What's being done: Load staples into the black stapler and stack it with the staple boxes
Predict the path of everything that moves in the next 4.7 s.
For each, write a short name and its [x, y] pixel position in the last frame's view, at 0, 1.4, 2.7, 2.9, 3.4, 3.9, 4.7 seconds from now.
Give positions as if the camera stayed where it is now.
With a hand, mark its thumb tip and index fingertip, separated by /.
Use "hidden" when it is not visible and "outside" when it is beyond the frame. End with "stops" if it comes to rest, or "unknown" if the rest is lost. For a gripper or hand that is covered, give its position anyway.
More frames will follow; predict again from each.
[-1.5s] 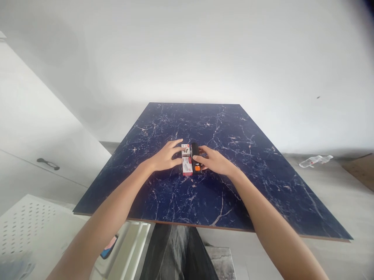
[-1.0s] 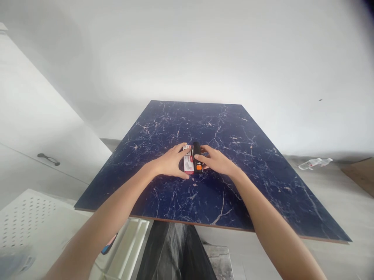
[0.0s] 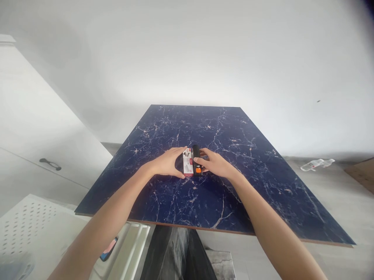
black and orange stapler: [197, 159] [271, 148] [276, 154] [276, 154] [276, 154] [276, 154] [272, 148]
red and white staple box: [188, 166] [259, 153] [265, 159] [265, 159] [265, 159] [265, 159] [261, 160]
small white printed box: [188, 153] [259, 148] [258, 148] stops
left hand: [185, 178]/[188, 147] [261, 171]/[257, 141] [194, 164]/[197, 155] [194, 164]/[198, 152] [195, 164]/[198, 153] [195, 160]/[198, 157] [198, 163]/[200, 159]
right hand: [195, 158]/[195, 153] [256, 158]/[273, 147] [196, 164]/[192, 152] [197, 164]/[193, 150] [196, 164]/[193, 152] [202, 158]/[197, 150] [260, 148]/[273, 149]

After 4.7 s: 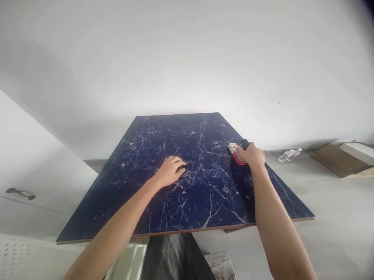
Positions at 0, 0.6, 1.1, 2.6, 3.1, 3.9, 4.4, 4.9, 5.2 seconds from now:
black and orange stapler: [245, 147] [196, 147] [142, 152] [144, 153] [144, 153] [145, 153] [148, 155] [149, 152] [147, 152]
red and white staple box: [239, 158] [190, 155] [136, 156] hidden hidden hidden hidden [126, 160] [126, 160]
small white printed box: [233, 148] [188, 146] [136, 149] hidden hidden hidden hidden [132, 149] [132, 149]
left hand: [185, 169]/[187, 165] [170, 155]/[171, 151] [132, 147]/[139, 149] [139, 149]/[143, 149] [139, 150]/[143, 149] [143, 159]/[148, 150] [145, 158]/[151, 151] [149, 158]/[150, 148] [149, 156]/[148, 147]
right hand: [237, 148]/[247, 147] [194, 149]/[198, 145] [140, 150]/[150, 146] [152, 142]/[148, 144] [154, 150]/[148, 145] [159, 146]/[155, 144] [158, 150]/[156, 148] [166, 143]/[162, 142] [168, 141]/[165, 139]

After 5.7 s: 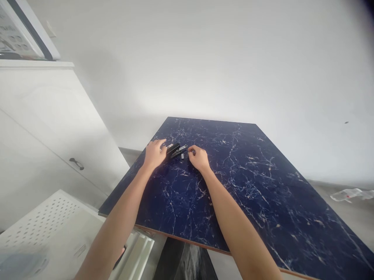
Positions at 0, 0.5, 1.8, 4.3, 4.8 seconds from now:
red and white staple box: [156, 154] [154, 152] [170, 167] stops
left hand: [165, 148]/[167, 142] [155, 151]/[155, 146] [91, 216]/[70, 222] unknown
right hand: [192, 154]/[188, 151] [192, 163]/[187, 163] [187, 167]/[183, 165] stops

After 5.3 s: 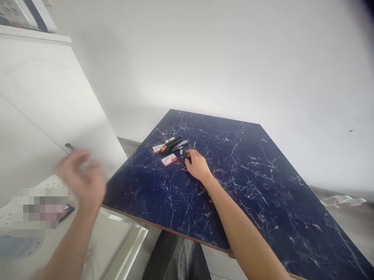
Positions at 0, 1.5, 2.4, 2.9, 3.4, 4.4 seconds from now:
black and orange stapler: [172, 145] [175, 147] [207, 161] [200, 162] [198, 161] [201, 164]
strip of staples: [181, 152] [181, 152] [181, 152] [181, 152] [221, 179] [218, 171]
right hand: [188, 159]/[186, 153] [188, 151]/[186, 149] [212, 172]/[212, 175] [215, 180]/[217, 182] [222, 180]/[225, 183] [220, 174]/[219, 174]

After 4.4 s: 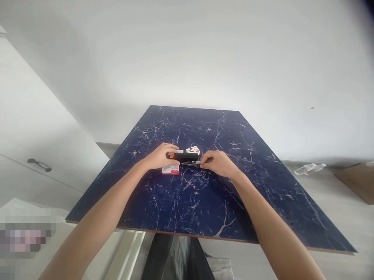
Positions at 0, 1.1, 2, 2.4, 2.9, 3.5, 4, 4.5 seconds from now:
black and orange stapler: [183, 158] [183, 158] [197, 161] stops
red and white staple box: [171, 169] [171, 169] [182, 166] [185, 174] [185, 174] [185, 174] hidden hidden
red and white staple box: [179, 152] [179, 152] [179, 152] [177, 153] [176, 161] [187, 166] stops
left hand: [181, 163]/[181, 155] [176, 161]/[175, 157] [181, 172]/[183, 164] [176, 160]/[180, 149] [176, 170]/[183, 155] [186, 179]/[192, 155] [188, 152]/[192, 148] [184, 182]/[190, 154]
right hand: [202, 165]/[202, 165] [203, 169]/[203, 165] [199, 157]/[204, 157] [198, 161]/[201, 160] stops

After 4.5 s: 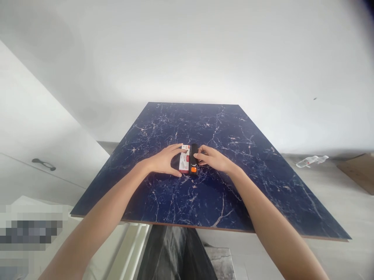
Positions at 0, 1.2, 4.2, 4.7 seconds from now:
black and orange stapler: [194, 159] [282, 145] stops
red and white staple box: [184, 163] [268, 149] [272, 153] [272, 153]
small white printed box: [185, 149] [267, 142] [264, 143] [264, 143]
left hand: [182, 177]/[188, 149] [273, 166]/[267, 136] unknown
right hand: [195, 155]/[199, 156] [275, 151]/[282, 144] [194, 152]/[189, 148] [226, 135]/[223, 128]

